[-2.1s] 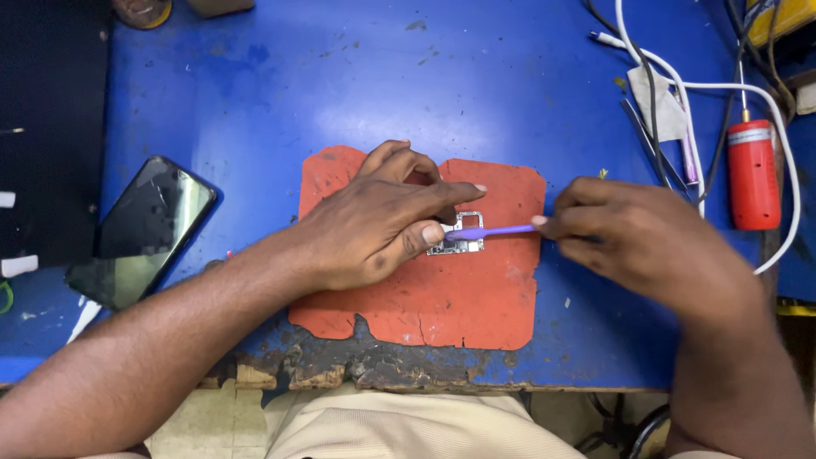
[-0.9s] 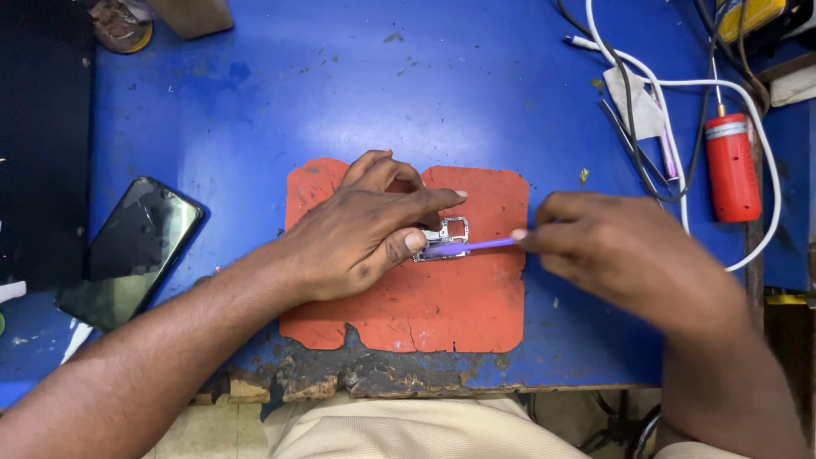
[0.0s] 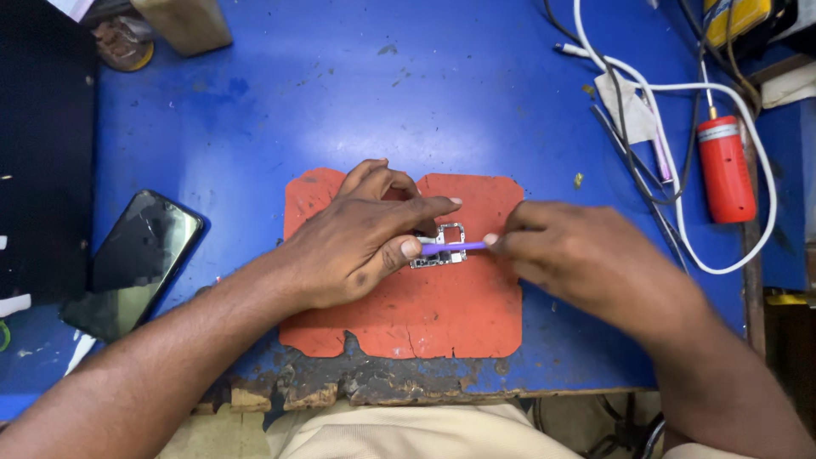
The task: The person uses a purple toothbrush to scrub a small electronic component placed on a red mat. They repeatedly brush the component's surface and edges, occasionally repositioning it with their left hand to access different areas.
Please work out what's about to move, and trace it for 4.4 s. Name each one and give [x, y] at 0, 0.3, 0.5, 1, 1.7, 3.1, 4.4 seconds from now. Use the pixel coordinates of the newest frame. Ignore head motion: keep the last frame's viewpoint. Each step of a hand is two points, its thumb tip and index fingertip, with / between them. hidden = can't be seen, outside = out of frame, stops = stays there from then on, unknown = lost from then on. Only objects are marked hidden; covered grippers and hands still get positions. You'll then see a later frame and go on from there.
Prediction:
purple toothbrush: [469, 246] [467, 245] [482, 237] [472, 243] [488, 237] [469, 246] [485, 250]

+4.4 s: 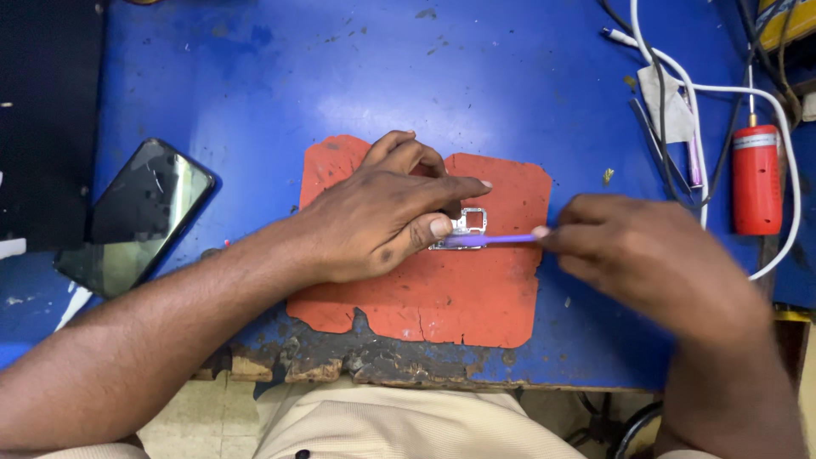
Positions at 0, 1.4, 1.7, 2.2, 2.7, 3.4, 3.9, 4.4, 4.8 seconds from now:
purple toothbrush: [510, 238] [523, 217] [503, 193] [533, 207] [500, 218] [473, 231] [474, 228] [483, 228] [504, 224]
left hand: [445, 224]/[475, 186] [441, 199]/[475, 157] [440, 198]/[472, 157] [414, 254]/[481, 178] [444, 282]/[491, 195] [405, 238]/[483, 168] [414, 232]/[482, 170] [410, 228]/[480, 159] [410, 233]/[481, 157]
right hand: [555, 266]/[543, 241] [542, 225]/[552, 203] [535, 201]/[536, 180] [572, 200]/[572, 181] [534, 214]/[539, 194] [499, 231]/[509, 214] [509, 229]/[520, 213] [504, 232]/[512, 213] [516, 232]/[528, 216]

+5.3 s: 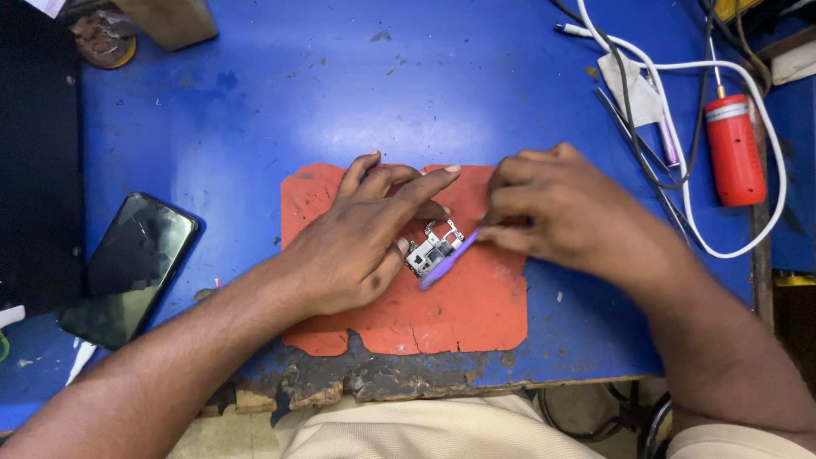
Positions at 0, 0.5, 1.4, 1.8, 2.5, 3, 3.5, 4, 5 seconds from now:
purple toothbrush: [463, 247] [476, 232] [456, 237] [471, 219] [473, 212] [449, 243] [468, 214] [454, 240] [453, 222]
right hand: [493, 239]/[499, 221] [493, 233]/[510, 211] [491, 230]/[503, 212] [487, 226]/[501, 210] [492, 221]/[503, 204] [483, 236]/[493, 218] [486, 222]/[489, 204] [489, 237]/[496, 217] [484, 228]/[499, 213]

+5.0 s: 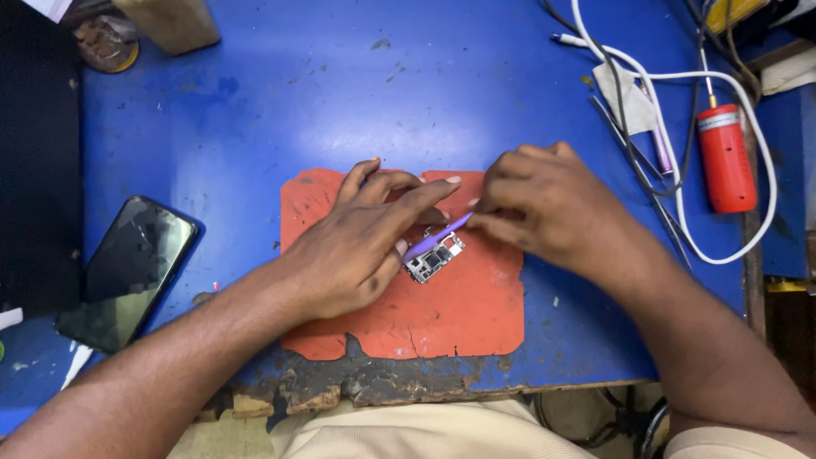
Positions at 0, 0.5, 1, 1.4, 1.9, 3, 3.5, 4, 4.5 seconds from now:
purple toothbrush: [453, 227] [450, 241] [465, 231] [474, 221] [458, 246] [471, 223] [446, 246] [462, 222] [450, 241]

